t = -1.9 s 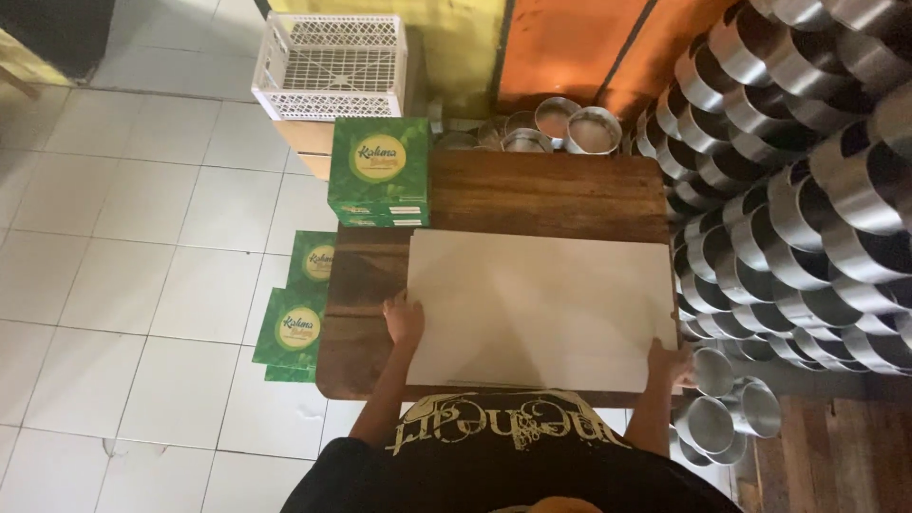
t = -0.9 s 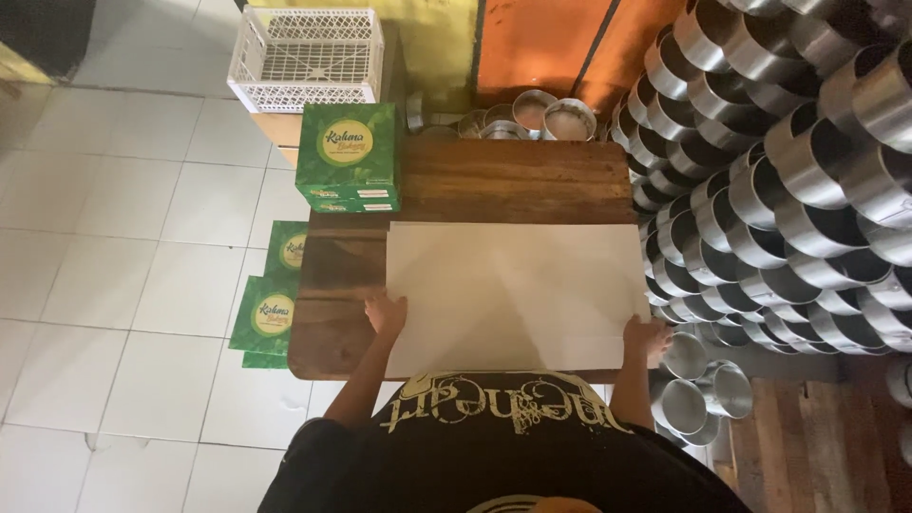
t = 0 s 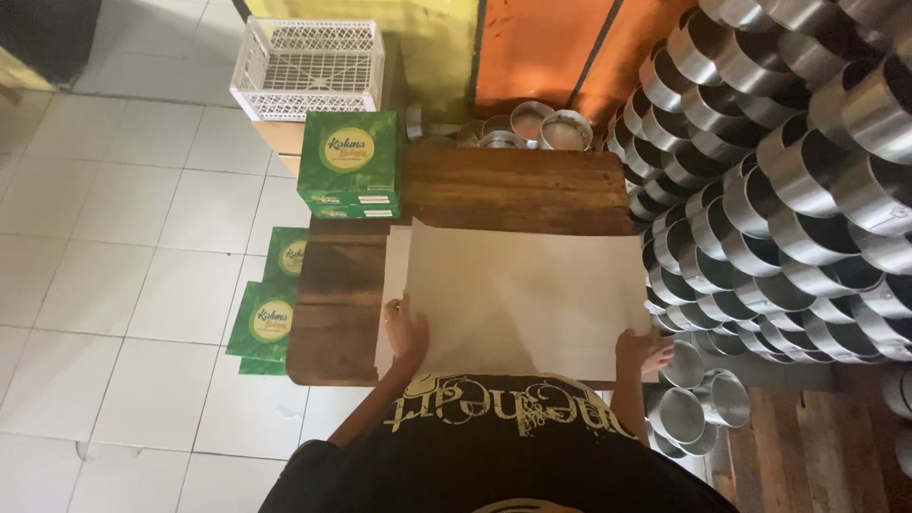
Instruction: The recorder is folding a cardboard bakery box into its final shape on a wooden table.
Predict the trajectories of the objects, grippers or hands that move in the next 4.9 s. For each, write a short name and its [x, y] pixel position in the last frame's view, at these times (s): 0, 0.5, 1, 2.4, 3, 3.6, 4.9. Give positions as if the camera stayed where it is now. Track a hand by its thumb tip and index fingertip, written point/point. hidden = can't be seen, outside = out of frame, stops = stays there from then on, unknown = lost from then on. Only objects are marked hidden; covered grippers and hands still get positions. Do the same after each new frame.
cardboard bakery box blank, white with green print: [526, 304] [522, 307] [514, 314] [549, 313] [557, 324] [559, 314] [557, 299]
left hand: [418, 311]/[404, 295] [411, 315]/[403, 299] [386, 316]/[367, 308] [429, 332]/[426, 325] [452, 344]/[444, 317] [456, 330]/[457, 319] [453, 229]/[456, 222]
right hand: [634, 329]/[657, 330] [627, 330]/[644, 333] [656, 327]/[648, 336] [523, 369]/[532, 339] [488, 351]/[475, 324] [484, 338]/[485, 318] [464, 330]/[469, 316]

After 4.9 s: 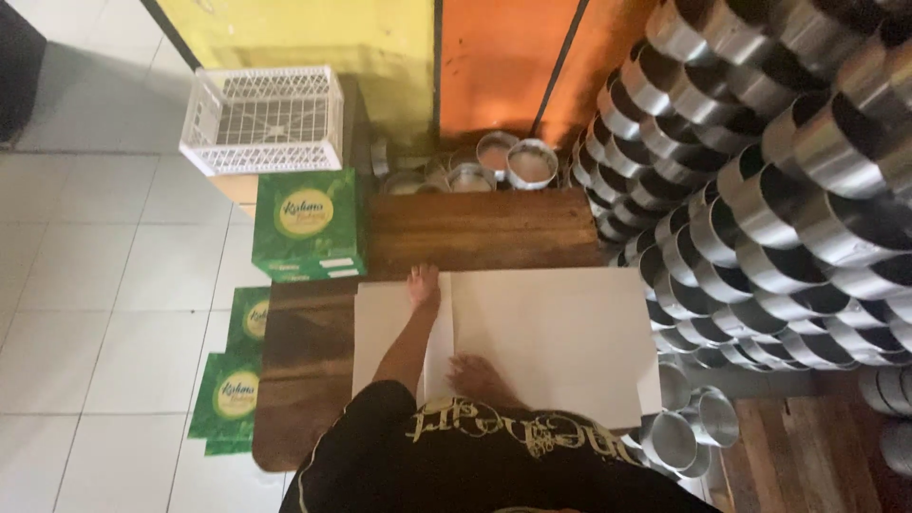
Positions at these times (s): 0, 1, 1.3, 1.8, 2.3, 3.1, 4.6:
left hand: [432, 274]/[434, 267] [451, 327]/[445, 306] [446, 341]/[441, 321] [436, 376]/[433, 358] [428, 396]/[428, 379] [427, 301]/[415, 287] [423, 296]/[422, 289]

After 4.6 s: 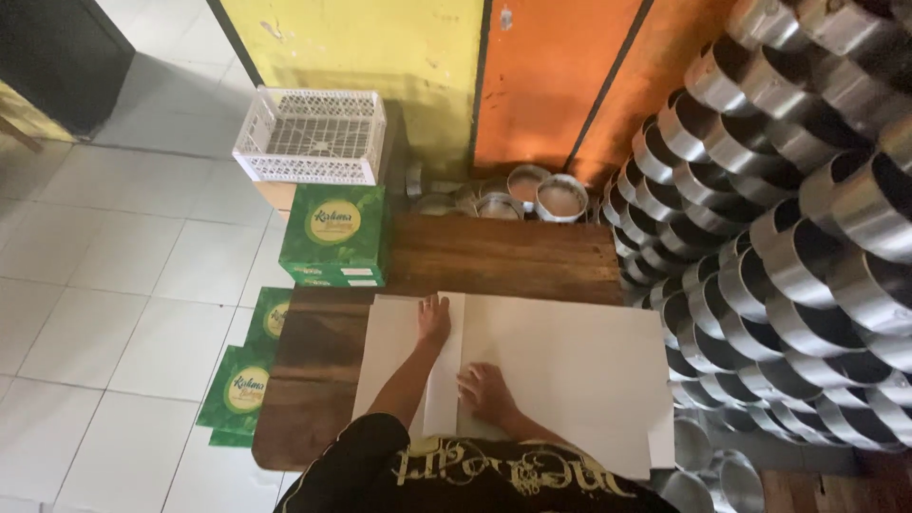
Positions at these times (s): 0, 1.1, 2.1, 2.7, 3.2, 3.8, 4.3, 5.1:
cardboard bakery box blank, white with green print: [546, 376] [553, 383] [578, 376] [503, 385] [506, 385] [513, 385] [513, 389] [514, 382]
left hand: [444, 306]/[444, 299] [439, 386]/[425, 372] [489, 382]/[485, 362] [404, 372]/[385, 351] [421, 382]/[412, 348] [476, 399]/[468, 362] [495, 402]/[494, 372] [504, 414]/[485, 366]
right hand: [461, 393]/[460, 376] [497, 373]/[505, 348] [530, 378]/[551, 352] [494, 417]/[495, 385] [471, 429]/[445, 386] [457, 406]/[456, 385] [477, 397]/[484, 381] [564, 376]/[545, 375]

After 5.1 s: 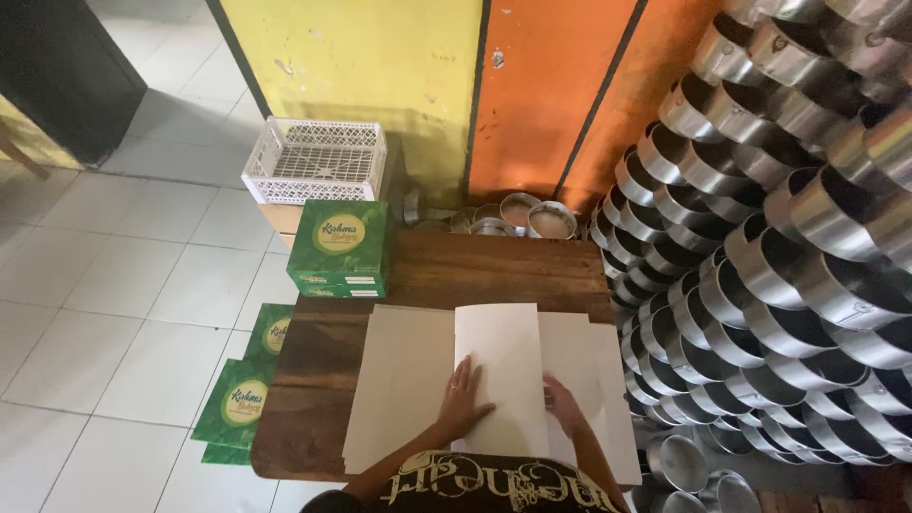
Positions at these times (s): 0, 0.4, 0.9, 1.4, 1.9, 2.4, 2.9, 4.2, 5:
left hand: [497, 408]/[479, 364] [500, 407]/[480, 365] [498, 401]/[485, 363] [486, 313]/[476, 312] [490, 326]/[478, 317] [492, 371]/[478, 335] [490, 428]/[480, 387] [456, 370]/[445, 364] [394, 376]/[395, 355]
right hand: [553, 375]/[536, 377] [524, 376]/[536, 385] [520, 384]/[518, 363] [519, 382]/[521, 359] [521, 386]/[522, 359] [516, 391]/[520, 361] [516, 390]/[519, 363] [510, 368]/[521, 373] [497, 414]/[504, 379]

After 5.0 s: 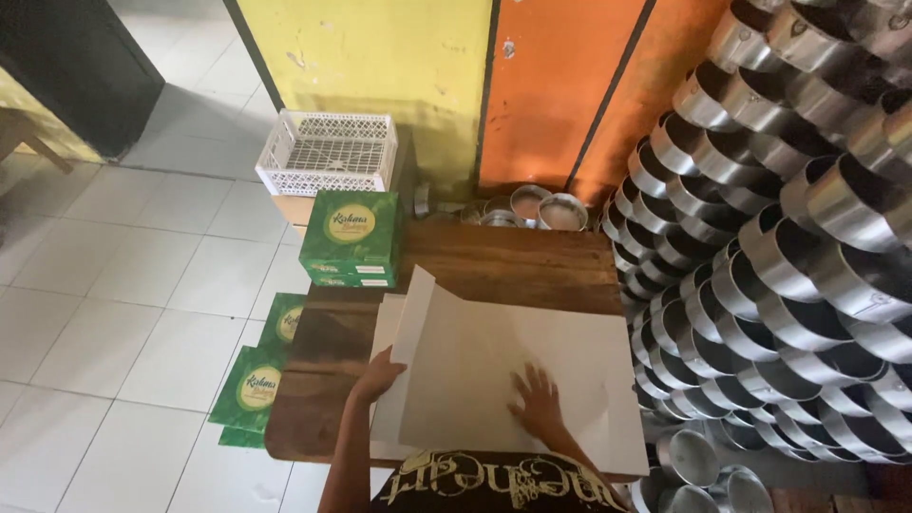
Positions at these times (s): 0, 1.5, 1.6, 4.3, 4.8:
cardboard bakery box blank, white with green print: [499, 375] [482, 363] [482, 364] [528, 375] [530, 376]
left hand: [405, 366]/[406, 346] [459, 356]/[456, 360] [464, 354]/[457, 355] [497, 385]/[487, 362] [506, 433]/[493, 399]
right hand: [506, 406]/[513, 372] [462, 400]/[461, 367] [480, 396]/[485, 362] unknown

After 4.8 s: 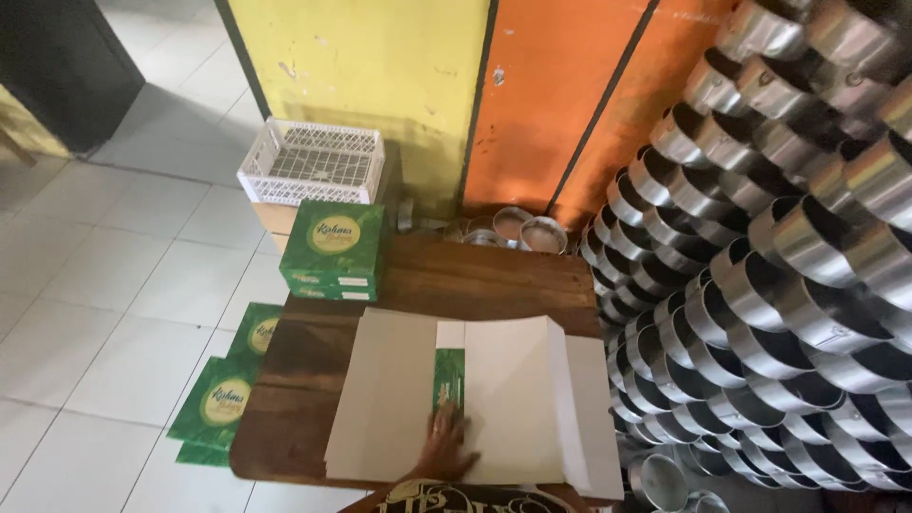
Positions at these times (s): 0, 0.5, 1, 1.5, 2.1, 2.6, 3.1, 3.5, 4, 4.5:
cardboard bakery box blank, white with green print: [504, 400] [471, 382] [464, 399] [474, 407] [443, 396] [439, 403] [428, 405] stops
left hand: [479, 459]/[467, 423] [417, 373]/[425, 367] [362, 372]/[379, 364] [383, 394]/[368, 369] [363, 394]/[330, 365] [361, 398]/[318, 368] [406, 385]/[386, 359] [499, 424]/[513, 394] [483, 375]/[472, 351] [497, 406]/[506, 374]
right hand: outside/[431, 490] [401, 468]/[407, 429] [468, 412]/[475, 396] [543, 432]/[586, 428] [540, 412]/[539, 372] [528, 382]/[529, 374] [509, 406]/[529, 401] [536, 396]/[525, 385] [497, 424]/[506, 386] [507, 351]/[514, 358]

